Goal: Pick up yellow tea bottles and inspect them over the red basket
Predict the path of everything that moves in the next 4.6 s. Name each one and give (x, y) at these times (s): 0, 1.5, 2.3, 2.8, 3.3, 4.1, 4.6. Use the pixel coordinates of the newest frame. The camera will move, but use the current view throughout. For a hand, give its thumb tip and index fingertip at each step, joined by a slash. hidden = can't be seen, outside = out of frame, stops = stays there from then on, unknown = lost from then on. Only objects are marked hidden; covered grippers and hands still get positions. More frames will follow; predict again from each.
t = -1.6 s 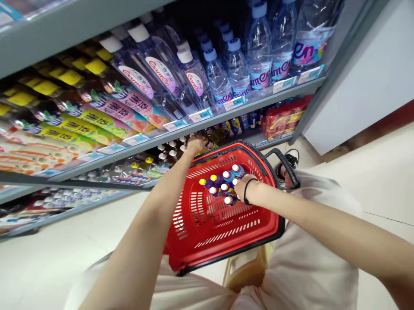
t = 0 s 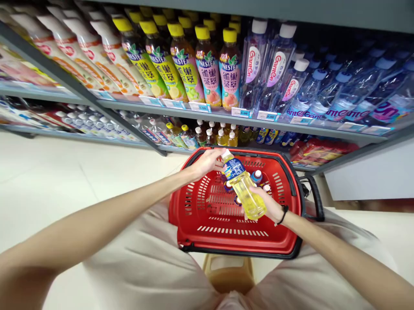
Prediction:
yellow tea bottle with blue label: (243, 185) (240, 186) (240, 185) (250, 189) (249, 185) (248, 169) (245, 171)
left hand: (228, 149)/(230, 157) (225, 152)/(230, 157) (228, 148)/(225, 161) (230, 147)/(225, 164) (226, 147)/(216, 160) (221, 142)/(220, 152) (219, 138)/(221, 156)
right hand: (247, 186)/(239, 200) (241, 205)/(242, 191) (244, 199)/(242, 190) (261, 186)/(241, 203) (266, 189)/(246, 203) (274, 173)/(264, 167) (266, 185)/(265, 170)

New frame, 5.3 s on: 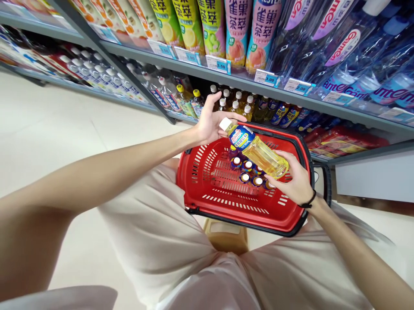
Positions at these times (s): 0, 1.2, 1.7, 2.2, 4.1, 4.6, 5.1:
yellow tea bottle with blue label: (256, 150) (244, 169) (231, 176) (233, 172) stops
yellow tea bottle with yellow label: hidden hidden hidden hidden hidden (235, 158) (254, 146)
left hand: (221, 90)/(244, 122) (244, 168)/(242, 160) (234, 178)/(234, 171) (239, 178)/(237, 171) unknown
right hand: (266, 177)/(273, 153) (260, 170)/(261, 173) (275, 182)/(270, 178) (275, 184)/(271, 180) (264, 175)/(268, 179) (277, 192)/(256, 199) (274, 160)/(255, 167)

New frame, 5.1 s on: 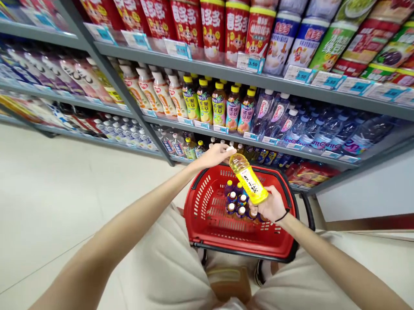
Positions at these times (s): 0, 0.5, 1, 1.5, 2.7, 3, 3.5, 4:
yellow tea bottle with yellow label: (248, 178) (245, 172) (242, 172) (244, 173) (246, 173) (242, 172) stops
left hand: (240, 152)/(235, 157) (230, 151)/(233, 155) (229, 151)/(235, 149) (232, 154)/(235, 150) (234, 153)/(232, 154) (232, 151)/(233, 149) (230, 152)/(234, 147) (230, 153)/(234, 146)
right hand: (263, 187)/(251, 194) (258, 179)/(249, 185) (253, 186)/(250, 183) (257, 182)/(248, 187) (261, 183)/(250, 193) (257, 184)/(248, 190) (252, 189)/(251, 184) (249, 191)/(253, 185)

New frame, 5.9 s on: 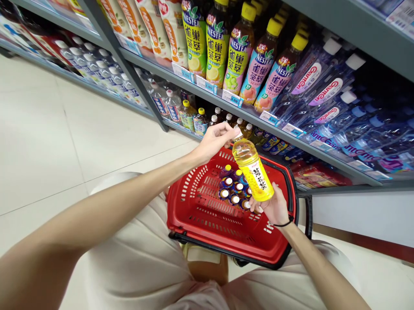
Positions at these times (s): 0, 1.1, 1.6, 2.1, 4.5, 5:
yellow tea bottle with yellow label: (253, 168) (253, 166) (230, 177) (215, 178) (215, 173) (215, 173)
left hand: (243, 132)/(233, 137) (232, 138)/(225, 149) (234, 165)/(233, 164) (217, 177)/(215, 170) unknown
right hand: (271, 181)/(251, 192) (264, 188)/(277, 171) (249, 194)/(248, 179) (255, 203)/(254, 197) (263, 208)/(257, 199) (260, 205)/(256, 200)

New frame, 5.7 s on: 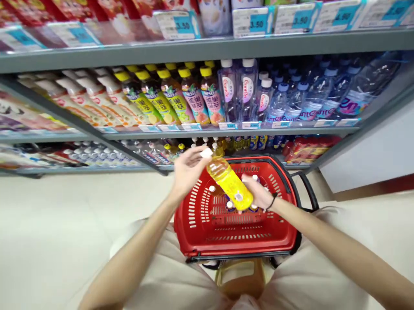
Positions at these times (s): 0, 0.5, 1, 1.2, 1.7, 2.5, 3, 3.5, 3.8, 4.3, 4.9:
yellow tea bottle with yellow label: (229, 182) (232, 191) (231, 193) (232, 193) (216, 184) (217, 180) (224, 178) (212, 180) (215, 180) (220, 181) (219, 179)
left hand: (210, 157)/(207, 149) (212, 170)/(212, 157) (212, 172)/(214, 159) (212, 171)/(215, 159) (194, 161)/(199, 150) (185, 155)/(195, 153) (200, 160)/(205, 152) (191, 161)/(200, 150) (192, 162)/(201, 146) (209, 171)/(209, 161) (205, 166)/(207, 159)
right hand: (242, 177)/(229, 193) (240, 188)/(230, 206) (239, 192)/(230, 208) (240, 191)/(228, 206) (236, 200)/(224, 207) (240, 185)/(231, 188) (239, 196)/(239, 184) (236, 188)/(224, 201) (236, 199)/(233, 186) (234, 206)/(239, 183) (232, 203)/(238, 180)

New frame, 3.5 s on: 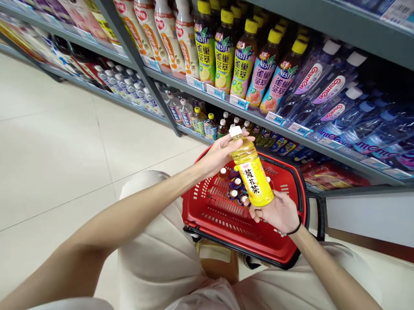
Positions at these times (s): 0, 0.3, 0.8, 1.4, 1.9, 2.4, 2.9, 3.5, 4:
yellow tea bottle with yellow label: (252, 170) (253, 170) (253, 174) (254, 171) (254, 173) (257, 172) (260, 172) (260, 168) (257, 167)
left hand: (245, 142)/(251, 134) (246, 144)/(252, 130) (253, 160)/(251, 149) (251, 153)/(250, 145) (251, 153)/(253, 146) (252, 152)/(254, 146) (252, 151)/(252, 150) (247, 146)/(253, 148) (246, 144)/(252, 146)
right hand: (271, 189)/(251, 195) (267, 199)/(262, 183) (254, 203)/(267, 183) (257, 200)/(266, 179) (262, 201)/(260, 189) (281, 188)/(257, 200) (285, 183)/(258, 201) (285, 184)/(262, 190) (275, 191)/(267, 189)

